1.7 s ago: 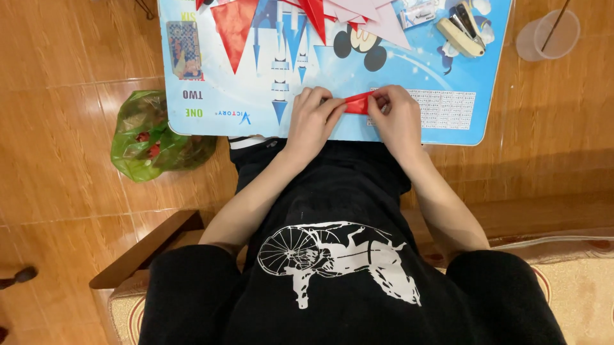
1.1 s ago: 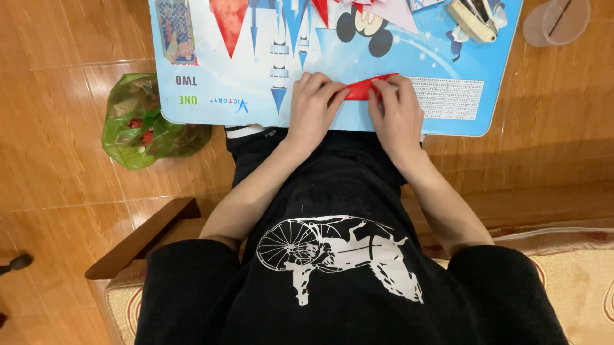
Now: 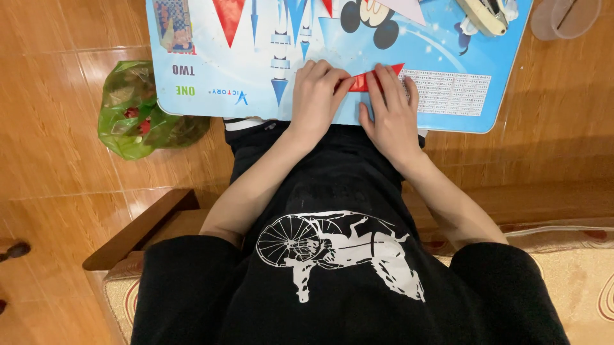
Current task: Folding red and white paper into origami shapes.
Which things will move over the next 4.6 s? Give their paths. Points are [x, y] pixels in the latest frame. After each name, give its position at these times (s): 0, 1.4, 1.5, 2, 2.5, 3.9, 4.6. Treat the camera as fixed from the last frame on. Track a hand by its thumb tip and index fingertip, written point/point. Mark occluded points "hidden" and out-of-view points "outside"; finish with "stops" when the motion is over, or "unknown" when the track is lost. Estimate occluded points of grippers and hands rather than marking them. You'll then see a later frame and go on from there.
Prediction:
left hand: [350, 81]/[347, 78] [352, 78]/[343, 77] [352, 77]/[344, 77] [338, 86]/[329, 83] [337, 86]/[329, 82] [349, 117]/[355, 89] [353, 118]/[354, 84]

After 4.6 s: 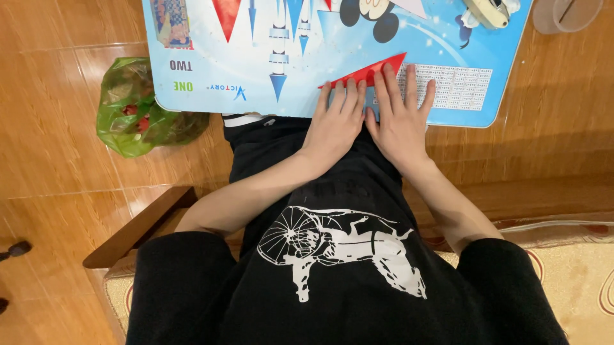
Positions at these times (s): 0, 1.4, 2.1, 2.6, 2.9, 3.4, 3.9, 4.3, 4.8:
folded red paper triangle: [367, 75] [375, 106] [401, 107] [393, 100] [387, 94] [381, 95] [375, 101] [375, 97] [370, 94]
left hand: [357, 115]/[358, 81] [377, 101]/[379, 80] [397, 106]/[404, 92] [387, 98]/[394, 87] [380, 92]/[383, 84] [377, 94]/[379, 85] [379, 108]/[374, 104] [377, 103]/[374, 96] [375, 111]/[362, 102]
right hand: [371, 110]/[378, 76] [388, 109]/[389, 101] [440, 80]/[434, 72] [430, 75]/[425, 67] [474, 53]/[466, 50] [410, 72]/[415, 74] [385, 96]/[390, 99] [381, 97]/[384, 101] [397, 82]/[401, 86]

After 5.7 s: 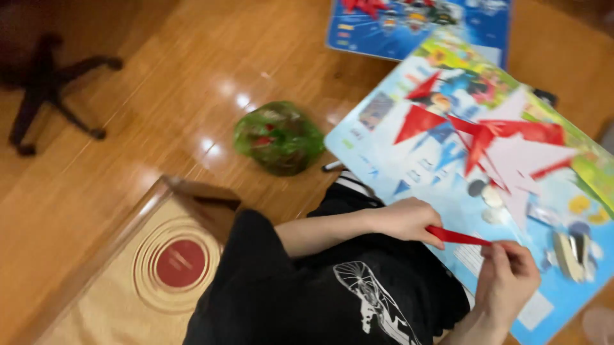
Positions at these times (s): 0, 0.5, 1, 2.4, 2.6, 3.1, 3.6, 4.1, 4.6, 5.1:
folded red paper triangle: [454, 237] [437, 228] [454, 243] [468, 213] [475, 207] [480, 217] [474, 223] [479, 216] [474, 218] [486, 216]
left hand: [439, 250]/[431, 238] [432, 241]/[429, 233] [445, 253]/[438, 243] [460, 202]/[466, 197] [457, 202]/[461, 195] [470, 225]/[488, 205] [471, 216]/[479, 209] [478, 219]/[486, 207] [470, 212]/[470, 210] [471, 211]/[470, 207]
right hand: [492, 247]/[496, 248] [468, 233]/[471, 238] [499, 250]/[505, 253] [500, 230]/[492, 222] [478, 227]/[484, 213] [477, 224]/[482, 220] [480, 223]/[488, 221] [474, 225]/[481, 221] [468, 226]/[475, 221] [467, 225]/[478, 220]

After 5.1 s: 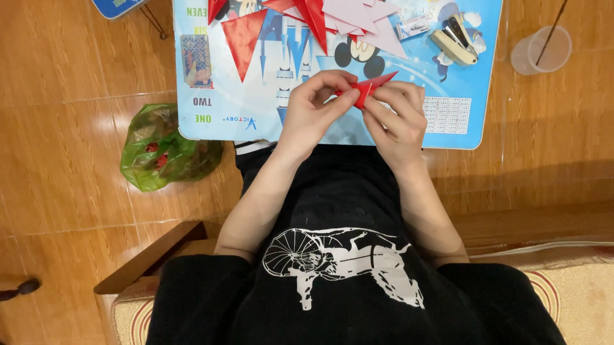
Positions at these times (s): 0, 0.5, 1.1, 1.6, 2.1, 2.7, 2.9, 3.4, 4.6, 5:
folded red paper triangle: [368, 89] [378, 83] [384, 74] [381, 78] [382, 81] [384, 82] [391, 82] [403, 88] [410, 94] [366, 69]
left hand: [351, 95]/[348, 92] [366, 112]/[362, 96] [351, 98]/[354, 77] [345, 92]/[347, 81] [335, 111]/[357, 96] [360, 118]/[358, 106] [357, 110]/[357, 100] [364, 109]/[367, 94] [369, 106]/[370, 97] [329, 77]/[344, 74]
right hand: [361, 109]/[363, 99] [391, 98]/[400, 74] [384, 95]/[407, 77] [371, 101]/[384, 84] [375, 104]/[370, 97] [373, 108]/[370, 99] [377, 106]/[376, 100] [379, 108]/[382, 95] [381, 101]/[381, 105] [380, 110]/[379, 90]

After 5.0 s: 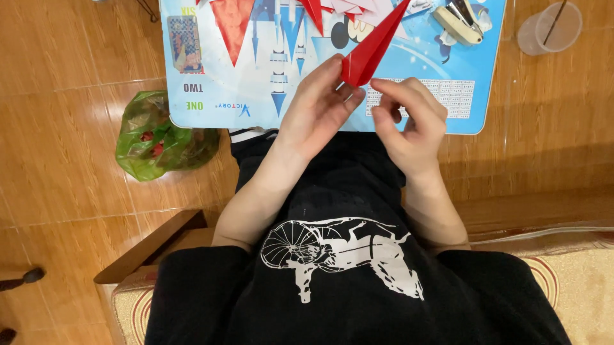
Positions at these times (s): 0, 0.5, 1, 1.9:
folded red paper triangle: [367, 56] [380, 67] [365, 51] [355, 77]
left hand: [328, 65]/[344, 62] [342, 73]/[354, 66] [334, 62]/[352, 63] [328, 76]/[341, 71]
right hand: [382, 100]/[381, 79] [365, 98]/[368, 88] [370, 96]/[373, 74] [401, 85]/[394, 90]

